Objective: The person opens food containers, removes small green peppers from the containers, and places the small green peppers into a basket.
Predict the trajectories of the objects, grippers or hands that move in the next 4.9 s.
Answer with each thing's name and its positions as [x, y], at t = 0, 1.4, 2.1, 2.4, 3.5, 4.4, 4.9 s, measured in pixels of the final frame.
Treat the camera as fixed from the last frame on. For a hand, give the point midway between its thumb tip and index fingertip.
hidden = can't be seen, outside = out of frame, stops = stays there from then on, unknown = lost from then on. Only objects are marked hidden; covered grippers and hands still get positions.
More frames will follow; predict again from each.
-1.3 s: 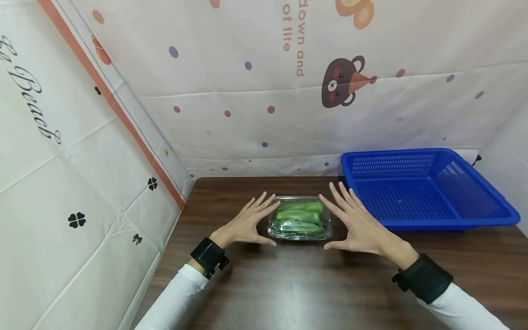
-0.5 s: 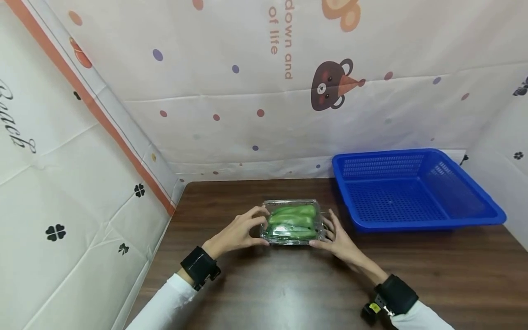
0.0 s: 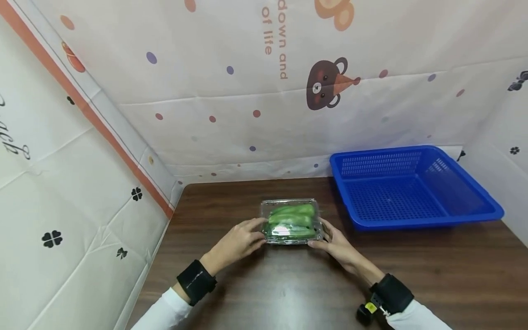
left hand: [266, 243] [259, 231] [269, 231] stops
right hand: [316, 230] [321, 232] [320, 238] [321, 235] [319, 172] [301, 191] [294, 217]

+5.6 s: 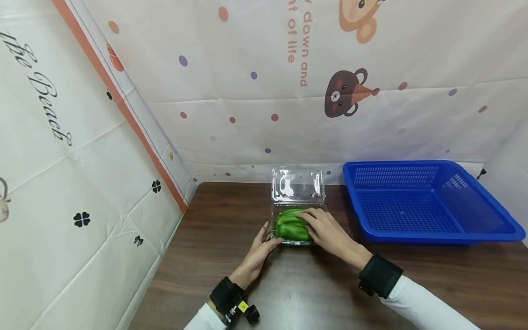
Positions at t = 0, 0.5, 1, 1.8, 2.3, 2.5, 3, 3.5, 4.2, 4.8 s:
slender light green pepper: [297, 221] [297, 221] [298, 221] [318, 174] [358, 158] [369, 161] [374, 186] [369, 203] [368, 207] [367, 210]
right hand: [304, 222] [306, 221] [306, 224] [325, 179] [366, 159] [376, 162] [382, 185] [374, 204] unknown

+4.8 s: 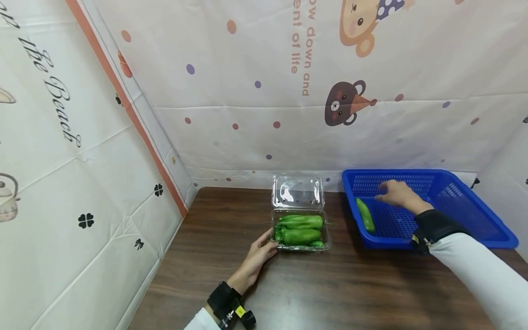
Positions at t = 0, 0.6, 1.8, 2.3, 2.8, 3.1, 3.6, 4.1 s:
thick green pepper with a long stem: [300, 237] [300, 237] [299, 237] [298, 237] [298, 228] [302, 209] [329, 158] [372, 150]
right hand: [383, 194] [353, 150] [300, 236] [299, 237] [297, 228] [302, 209] [330, 157] [376, 143]

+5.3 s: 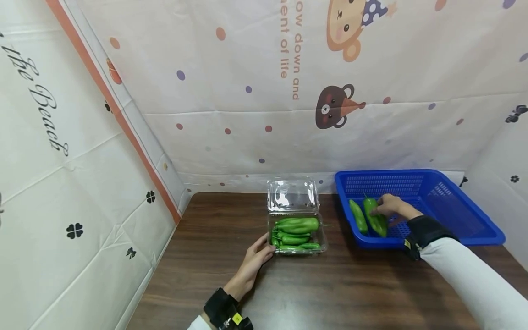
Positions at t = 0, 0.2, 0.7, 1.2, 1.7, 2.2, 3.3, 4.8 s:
thick green pepper with a long stem: [375, 217] [374, 220] [372, 222] [376, 228] stops
large tapered green pepper: [299, 225] [299, 225] [299, 225] [299, 225] [299, 225] [299, 225] [295, 227] [300, 207]
right hand: [380, 211] [380, 216] [379, 222] [379, 205] [343, 175] [301, 196] [301, 233] [306, 210]

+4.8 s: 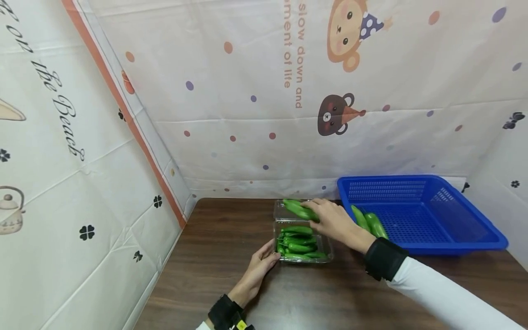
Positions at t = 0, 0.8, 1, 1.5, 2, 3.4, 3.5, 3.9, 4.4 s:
large tapered green pepper: [303, 211] [359, 169] [365, 181] [372, 210] [368, 219] [372, 222] stops
right hand: [309, 214] [363, 175] [370, 188] [378, 211] [373, 221] [372, 202] [369, 191] [335, 178] [294, 219]

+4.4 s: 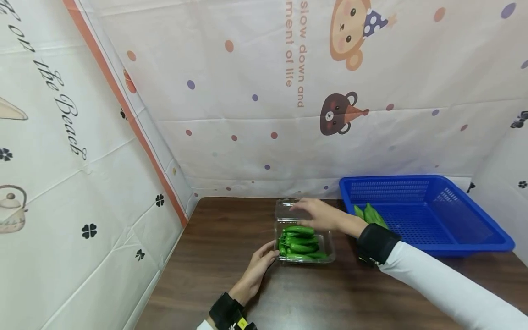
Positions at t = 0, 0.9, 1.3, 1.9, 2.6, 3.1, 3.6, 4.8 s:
pair of small green peppers: [301, 241] [298, 242] [297, 242] [297, 242] [296, 214] [326, 157] [356, 145] [369, 206]
right hand: [295, 219] [298, 250] [297, 249] [298, 247] [298, 216] [328, 157] [357, 145] [369, 206]

